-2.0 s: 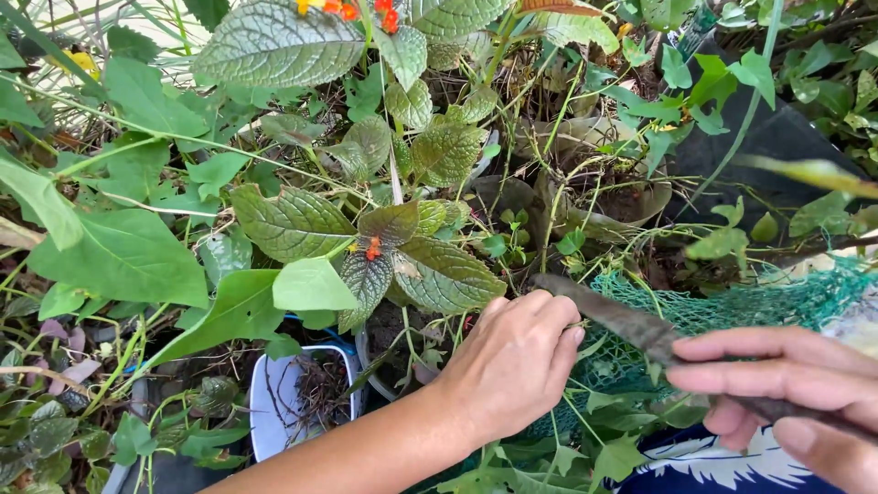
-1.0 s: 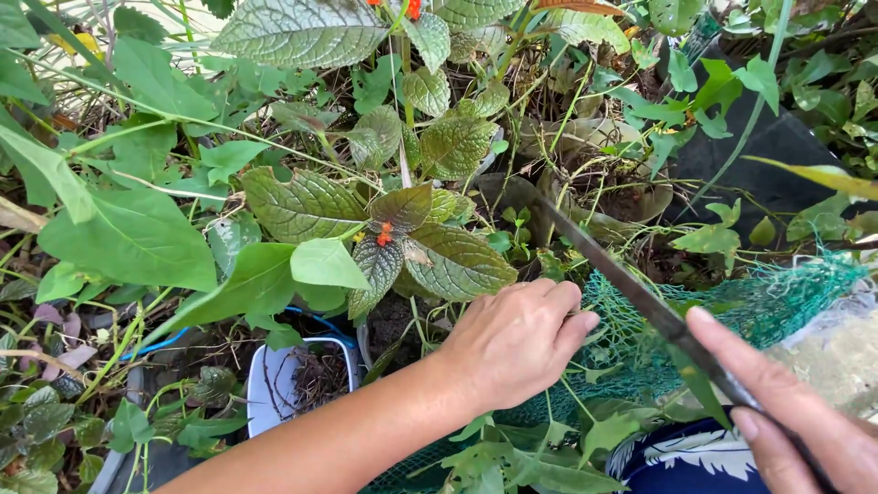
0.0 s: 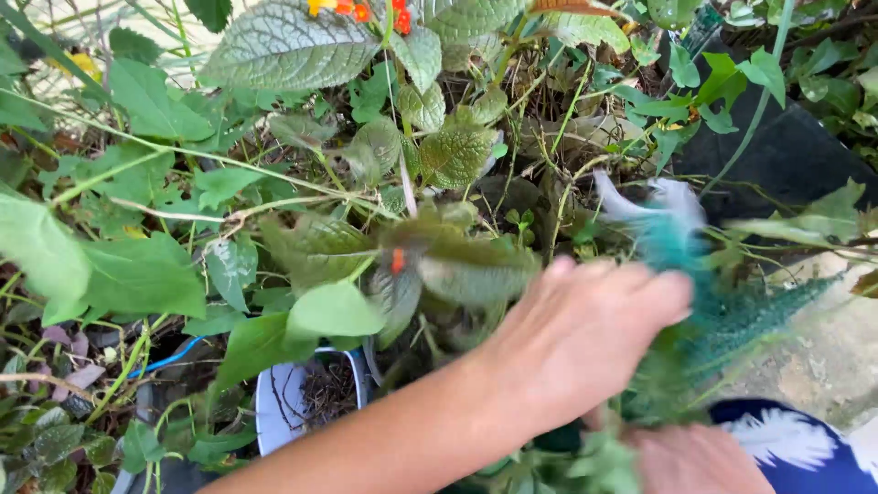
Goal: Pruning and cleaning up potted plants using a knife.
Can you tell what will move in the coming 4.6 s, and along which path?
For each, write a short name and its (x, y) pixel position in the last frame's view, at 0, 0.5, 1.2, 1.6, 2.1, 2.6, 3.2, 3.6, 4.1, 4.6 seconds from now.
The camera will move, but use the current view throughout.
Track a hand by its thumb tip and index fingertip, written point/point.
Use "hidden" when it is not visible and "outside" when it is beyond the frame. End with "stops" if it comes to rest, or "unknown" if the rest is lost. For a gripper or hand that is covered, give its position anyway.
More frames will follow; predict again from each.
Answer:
metal knife: (637, 338) (651, 309) (640, 220) (466, 224) (234, 357) outside outside outside outside (381, 308)
leafy vine cutting: (590, 453) (570, 349) (523, 191) (218, 261) outside outside outside outside outside hidden
left hand: (652, 319)/(662, 312) (580, 248)/(571, 250) outside/(424, 43) outside outside outside outside outside outside (21, 343)/(54, 310)
right hand: (627, 458)/(600, 410) (713, 402)/(702, 324) (711, 330)/(684, 265) (552, 309)/(527, 247) (312, 368)/(279, 340) outside outside outside outside (466, 338)/(447, 317)

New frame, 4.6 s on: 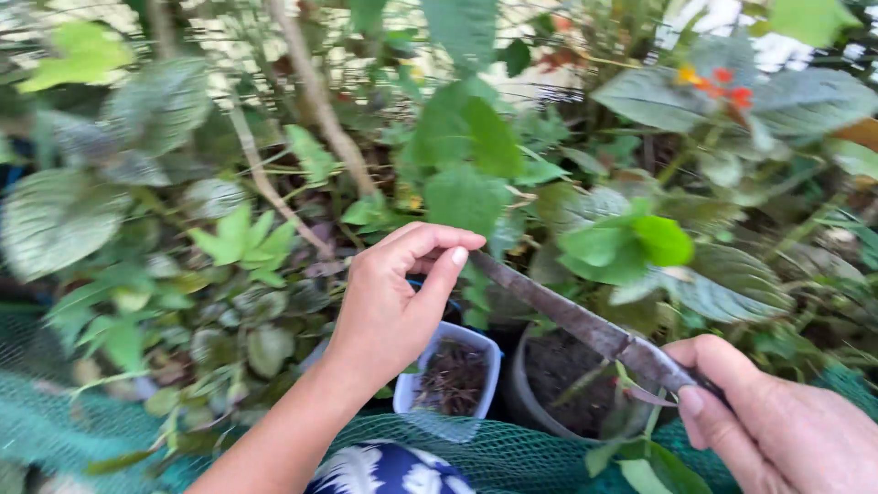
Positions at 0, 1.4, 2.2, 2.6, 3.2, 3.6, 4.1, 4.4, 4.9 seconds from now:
metal knife: (604, 338) outside outside outside outside outside outside outside outside
green plastic netting: (521, 460) outside stops
tangled trailing vine: hidden (871, 419) outside outside (872, 350) (846, 371) outside outside outside
left hand: (459, 253)/(474, 242) outside outside (857, 409)/(855, 409) (798, 351)/(797, 345) (826, 350)/(809, 341) (737, 439)/(804, 450) (797, 436)/(867, 445) (848, 323)/outside
right hand: (689, 395)/(662, 371) outside outside outside outside outside outside outside outside

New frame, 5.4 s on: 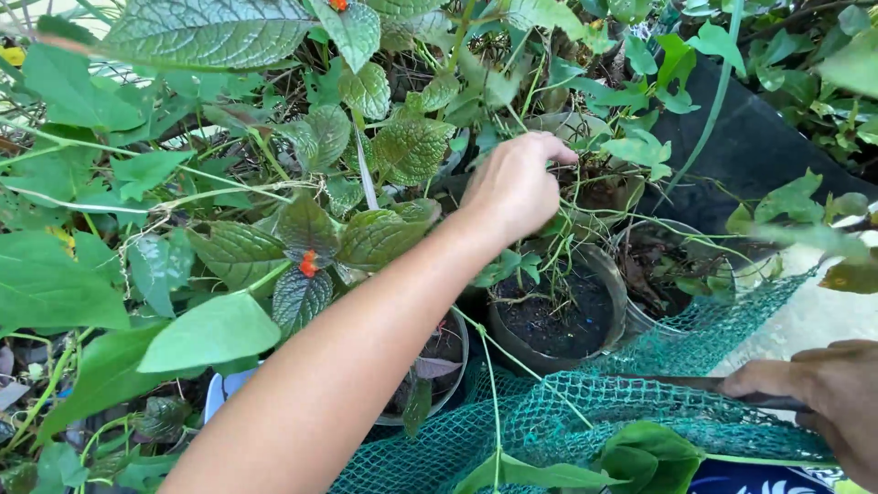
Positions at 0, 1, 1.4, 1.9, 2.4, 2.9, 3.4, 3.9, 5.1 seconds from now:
metal knife: (707, 387) (666, 321) (676, 356) (676, 351) (684, 349) (678, 343) (685, 320) (662, 304) (393, 384)
clump of dry roots and stems: (656, 268) (656, 268) (646, 285) hidden hidden hidden (652, 281) (665, 257) outside
green plastic netting: (624, 405) (651, 377) (613, 382) (623, 367) (628, 360) (620, 362) (613, 368) outside outside
tangled trailing vine: (569, 199) (529, 188) (529, 188) (529, 188) (529, 188) (529, 188) (529, 188) (529, 188) hidden
left hand: (540, 182)/(567, 162) (590, 397)/(585, 400) (615, 275)/(621, 270) (659, 265)/(655, 262) (628, 287)/(626, 287) (668, 267)/(669, 266) (653, 237)/(653, 242) (612, 252)/(618, 246) outside/(153, 463)
right hand: (795, 412)/(730, 391) (752, 343)/(696, 316) (757, 381)/(704, 357) (733, 373)/(680, 349) (738, 371)/(686, 351) (729, 359)/(688, 337) (729, 347)/(686, 324) (719, 330)/(674, 293) (463, 390)/(397, 369)

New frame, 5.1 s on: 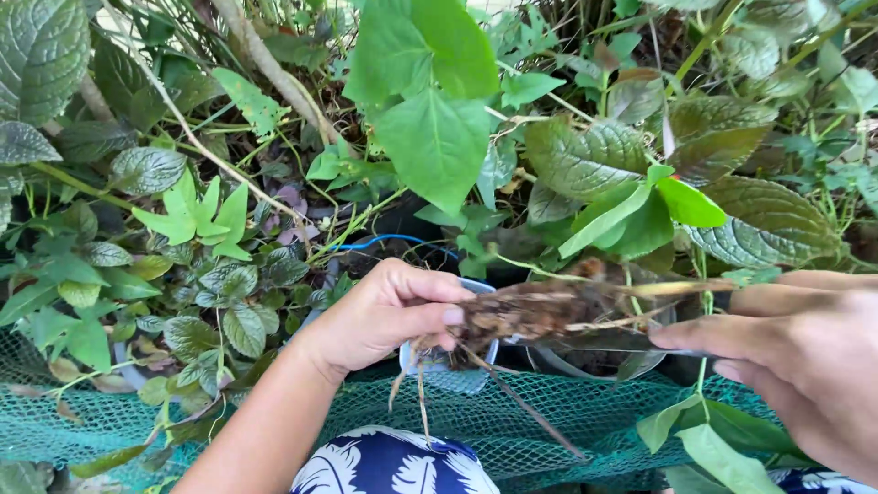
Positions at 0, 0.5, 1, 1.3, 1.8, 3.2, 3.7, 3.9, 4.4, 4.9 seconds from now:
metal knife: (645, 342) (614, 364) (643, 360) (662, 357) (694, 350) outside outside outside outside outside
clump of dry roots and stems: (528, 310) (452, 327) (475, 322) (480, 319) (478, 310) hidden hidden hidden hidden hidden
green plastic netting: (590, 419) (590, 419) (590, 419) (590, 419) (590, 419) (590, 419) (590, 419) (590, 419) (590, 419) outside
tangled trailing vine: hidden hidden hidden hidden hidden outside outside outside (876, 219) (876, 219)
left hand: (455, 323)/(477, 312) (423, 341)/(429, 337) (461, 355)/(456, 352) (470, 344)/(466, 345) (474, 341)/(473, 341) outside (841, 276)/(839, 281) (817, 305)/(812, 308) outside outside/(872, 461)
right hand: (727, 376)/(656, 330) (664, 377)/(621, 360) (720, 391)/(658, 350) (751, 392)/(681, 349) (799, 381)/(726, 335) outside outside outside outside outside

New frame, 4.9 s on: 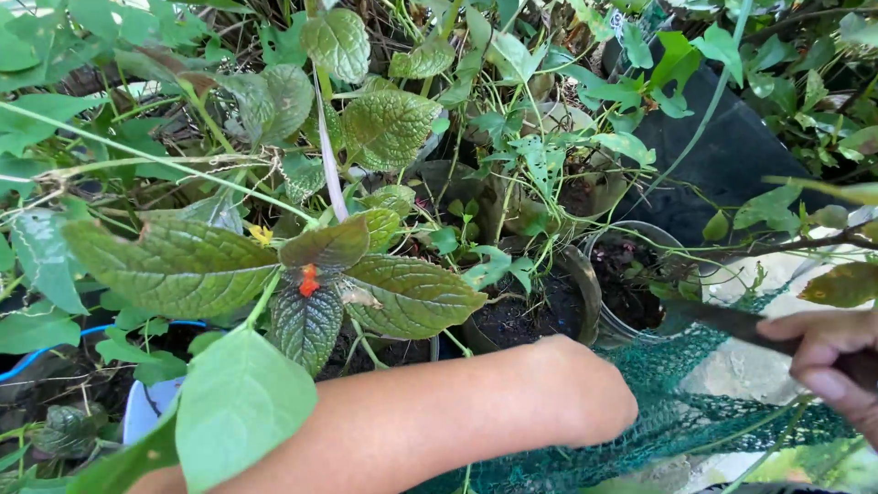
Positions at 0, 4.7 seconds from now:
metal knife: (761, 329) (796, 294)
green plastic netting: (658, 405) (671, 388)
left hand: (590, 419)/(590, 425) (687, 319)/(689, 324)
right hand: (800, 372)/(807, 378) outside

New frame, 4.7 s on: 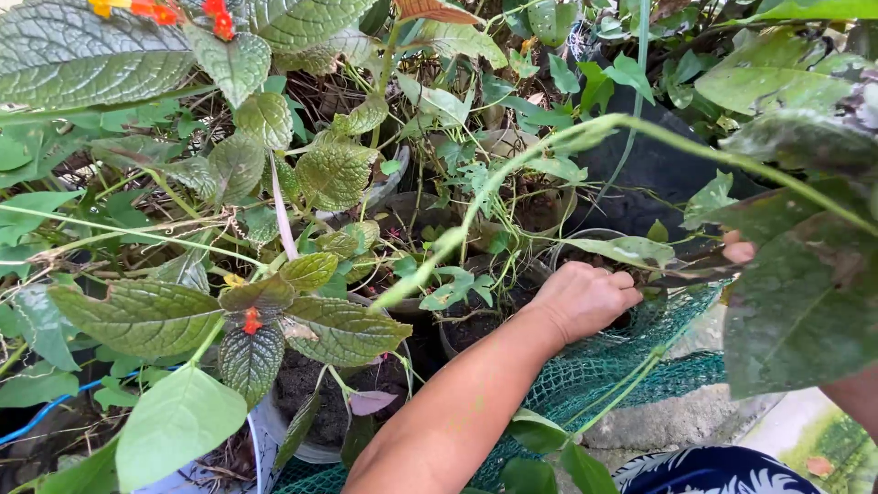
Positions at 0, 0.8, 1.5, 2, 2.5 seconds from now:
metal knife: (700, 266) (637, 256) (651, 234) (663, 234) (659, 272)
right hand: (845, 255)/(797, 237) (628, 232)/(652, 216) (633, 229)/(661, 219) (634, 237)/(669, 229) (651, 235)/(684, 237)

